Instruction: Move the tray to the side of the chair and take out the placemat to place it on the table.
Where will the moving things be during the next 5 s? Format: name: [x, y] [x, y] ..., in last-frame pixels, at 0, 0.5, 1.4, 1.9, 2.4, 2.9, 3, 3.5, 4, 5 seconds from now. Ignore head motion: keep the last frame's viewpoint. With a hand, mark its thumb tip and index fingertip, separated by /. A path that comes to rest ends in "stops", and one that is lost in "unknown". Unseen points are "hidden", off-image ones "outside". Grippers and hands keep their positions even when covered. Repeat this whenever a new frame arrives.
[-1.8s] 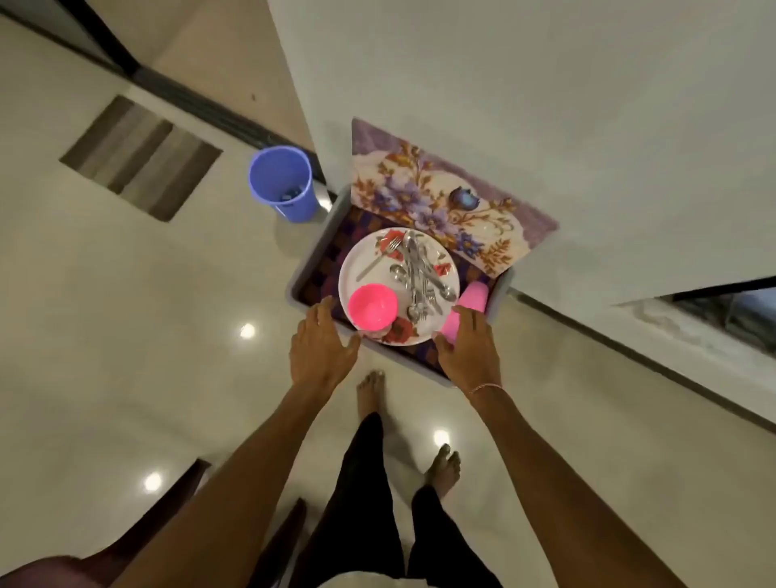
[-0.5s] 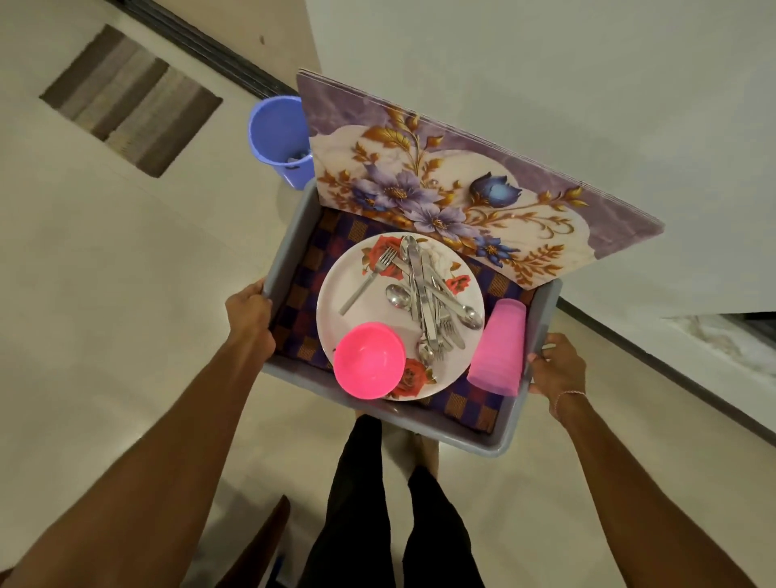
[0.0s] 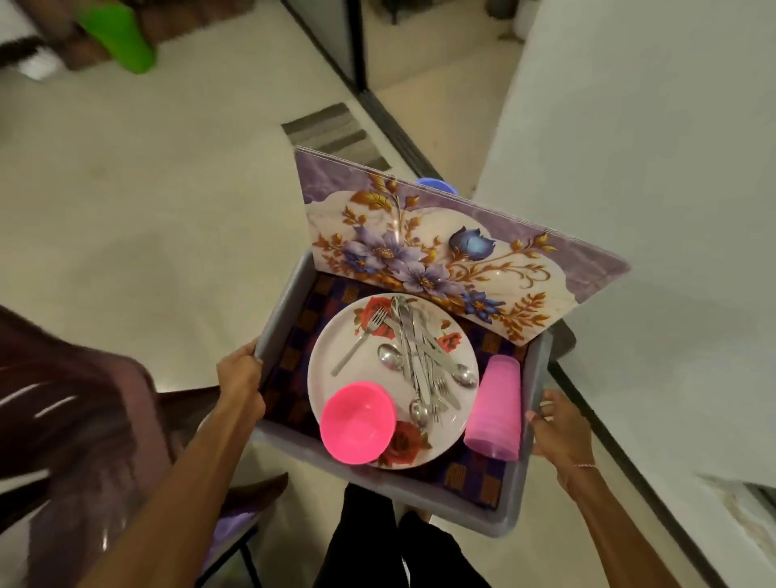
grey plastic tray with dishes: [398, 388] [197, 466] [43, 536] [49, 527] [68, 514] [85, 511] [86, 511] [83, 513] [50, 510] [43, 494]
floral placemat: [436, 249] [113, 290] outside outside outside outside outside outside outside outside
left hand: [262, 368]/[267, 337] outside outside outside outside outside outside outside outside outside
right hand: [528, 412]/[531, 404] [320, 403]/[317, 391] [118, 453]/[123, 437] [101, 454]/[107, 443] [120, 436]/[136, 424] [131, 435]/[147, 423] [131, 437]/[149, 421] [134, 436]/[154, 428] [60, 438]/[78, 416] outside

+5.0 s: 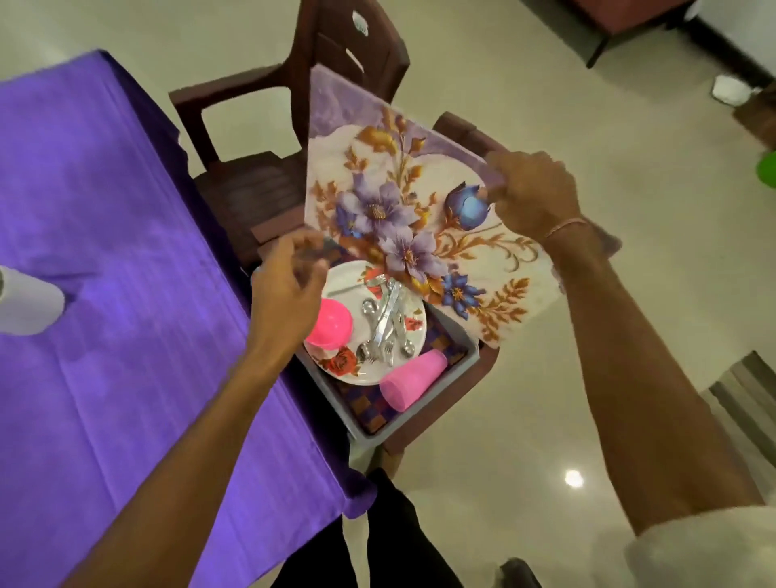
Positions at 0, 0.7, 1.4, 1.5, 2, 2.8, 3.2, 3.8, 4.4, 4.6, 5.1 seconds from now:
floral placemat: [427, 212] [169, 341] [135, 398] [135, 396] [214, 441] [212, 425] [212, 424] [209, 425] [207, 426] stops
left hand: [322, 261]/[322, 236] outside [44, 523]/[25, 526] [40, 516]/[40, 509] [105, 518]/[103, 504] [127, 489]/[115, 480] [128, 491]/[115, 478] [126, 492]/[113, 483] [130, 481]/[112, 484] [129, 482]/[110, 486] [115, 499]/[92, 495]
right hand: [491, 186]/[485, 171] [18, 235]/outside [189, 409]/[187, 371] [182, 406]/[184, 373] [250, 412]/[255, 398] [252, 403]/[267, 377] [247, 403]/[265, 378] [249, 405]/[253, 394] [252, 412]/[254, 394] [251, 413]/[250, 399] [255, 415]/[252, 405]

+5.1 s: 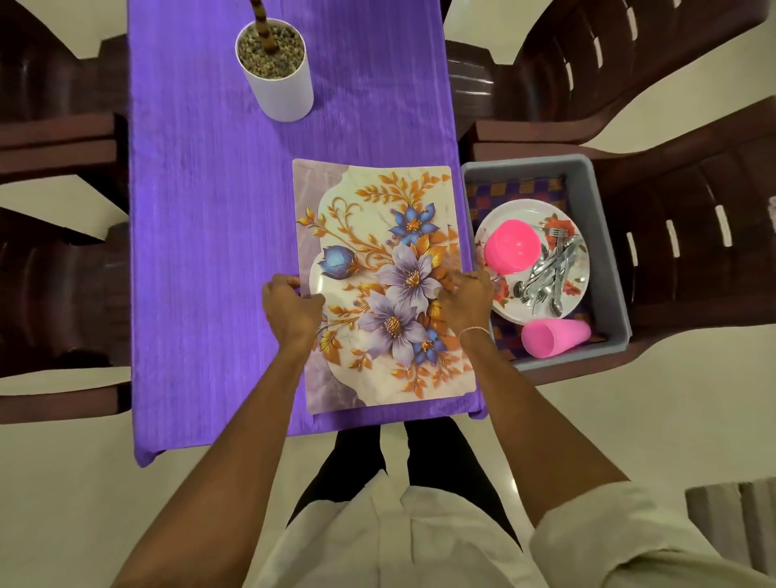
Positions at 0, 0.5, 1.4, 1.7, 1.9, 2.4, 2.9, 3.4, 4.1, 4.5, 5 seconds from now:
floral placemat: [381, 281] [380, 287] [240, 293] [266, 296] [291, 304] [295, 308] [295, 307] [296, 311] [292, 308] [194, 275] [178, 281]
floral placemat: hidden [453, 264] [370, 281] [391, 285] [410, 284] [412, 282] [411, 277] [413, 281] [412, 277] [395, 287] [395, 287]
left hand: [317, 301]/[301, 288] [308, 306]/[302, 267] [164, 303]/[158, 263] [200, 309]/[198, 274] [225, 307]/[224, 271] [227, 318]/[221, 287] [230, 320]/[220, 289] [230, 324]/[220, 293] [227, 323]/[219, 291] [125, 224]/[173, 185] [20, 216]/outside
right hand: [444, 295]/[442, 285] [448, 302]/[446, 275] [338, 313]/[348, 283] [365, 314]/[377, 284] [388, 319]/[393, 284] [393, 322]/[397, 282] [389, 321]/[393, 280] [392, 326]/[395, 286] [389, 312]/[401, 278] [216, 183]/[199, 132] [265, 253]/[259, 250]

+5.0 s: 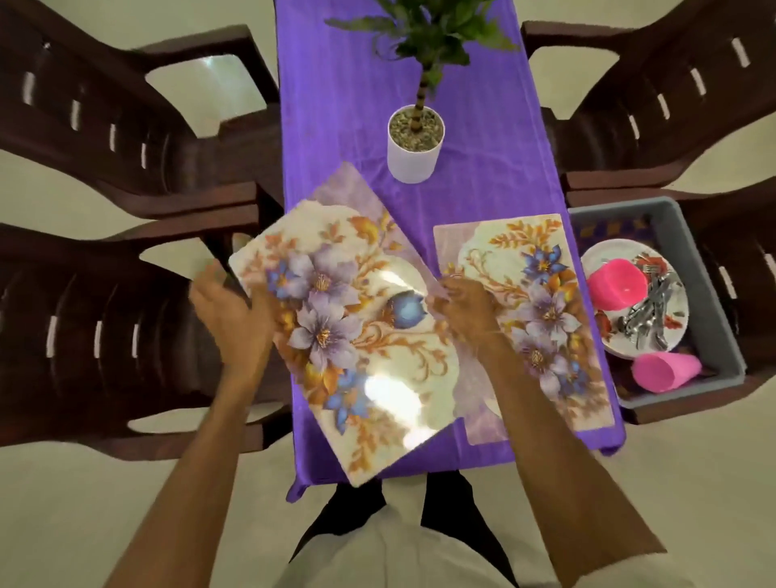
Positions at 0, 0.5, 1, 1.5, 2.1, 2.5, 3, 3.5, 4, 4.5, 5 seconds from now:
floral placemat: [358, 325] [359, 333] [363, 339] [365, 341] [365, 340] [365, 340] [357, 338] [357, 339] [350, 344] [219, 394] outside
left hand: [258, 275]/[230, 271] [294, 350]/[295, 346] [297, 350]/[294, 350] [304, 354]/[296, 347] [304, 353]/[297, 348] [306, 358]/[297, 353] [298, 353]/[288, 350] [299, 356]/[290, 352] [283, 361]/[273, 358] [119, 437]/[105, 431] outside
right hand: [431, 299]/[429, 296] [425, 339]/[437, 327] [429, 351]/[443, 339] [432, 353]/[445, 340] [428, 354]/[445, 339] [422, 364]/[442, 342] [418, 369]/[435, 343] [419, 369]/[436, 342] [408, 373]/[425, 352] [312, 377]/[305, 368] outside

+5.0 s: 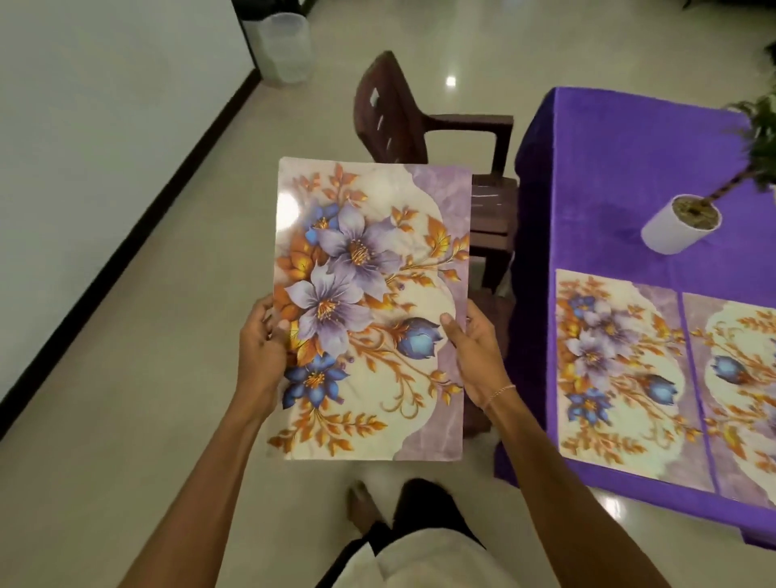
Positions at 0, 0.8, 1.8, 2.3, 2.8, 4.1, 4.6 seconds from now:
floral placemat: [370, 309] [324, 219] [382, 113] [418, 90] [446, 40] [569, 36] [620, 34]
left hand: [285, 323]/[292, 299] [277, 184]/[285, 186] [381, 73]/[387, 80] [432, 58]/[436, 68] [469, 25]/[472, 25] [606, 13]/[607, 25] [644, 34]/[649, 46]
right hand: [443, 314]/[442, 297] [368, 252]/[378, 245] [377, 151]/[391, 159] [408, 116]/[418, 128] [428, 54]/[431, 63] [539, 48]/[534, 74] [611, 40]/[617, 47]

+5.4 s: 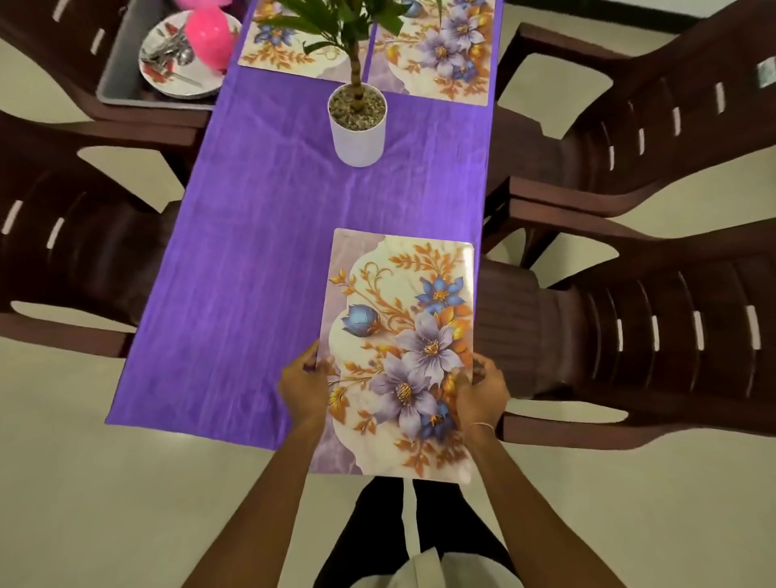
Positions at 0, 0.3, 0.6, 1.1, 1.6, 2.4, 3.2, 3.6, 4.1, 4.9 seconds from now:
floral placemat: [395, 349] [388, 336] [391, 337] [392, 336] [394, 328] [393, 326] [378, 324] [302, 319] [229, 304] [224, 305]
floral placemat: hidden hidden hidden hidden hidden hidden [458, 312] [406, 333] stops
left hand: [328, 356]/[317, 343] [317, 340]/[305, 325] [319, 339]/[308, 326] [315, 338]/[311, 325] [315, 332]/[310, 320] [312, 332]/[308, 322] [295, 330]/[295, 322] [214, 295]/[225, 274] [105, 262]/[102, 259] [158, 299]/[156, 297]
right hand: [460, 372]/[467, 358] [453, 359]/[462, 342] [451, 358]/[461, 340] [453, 353]/[464, 339] [451, 353]/[463, 340] [453, 349]/[464, 338] [454, 345]/[460, 336] [385, 294]/[408, 261] [299, 282]/[305, 271] [291, 312]/[301, 307]

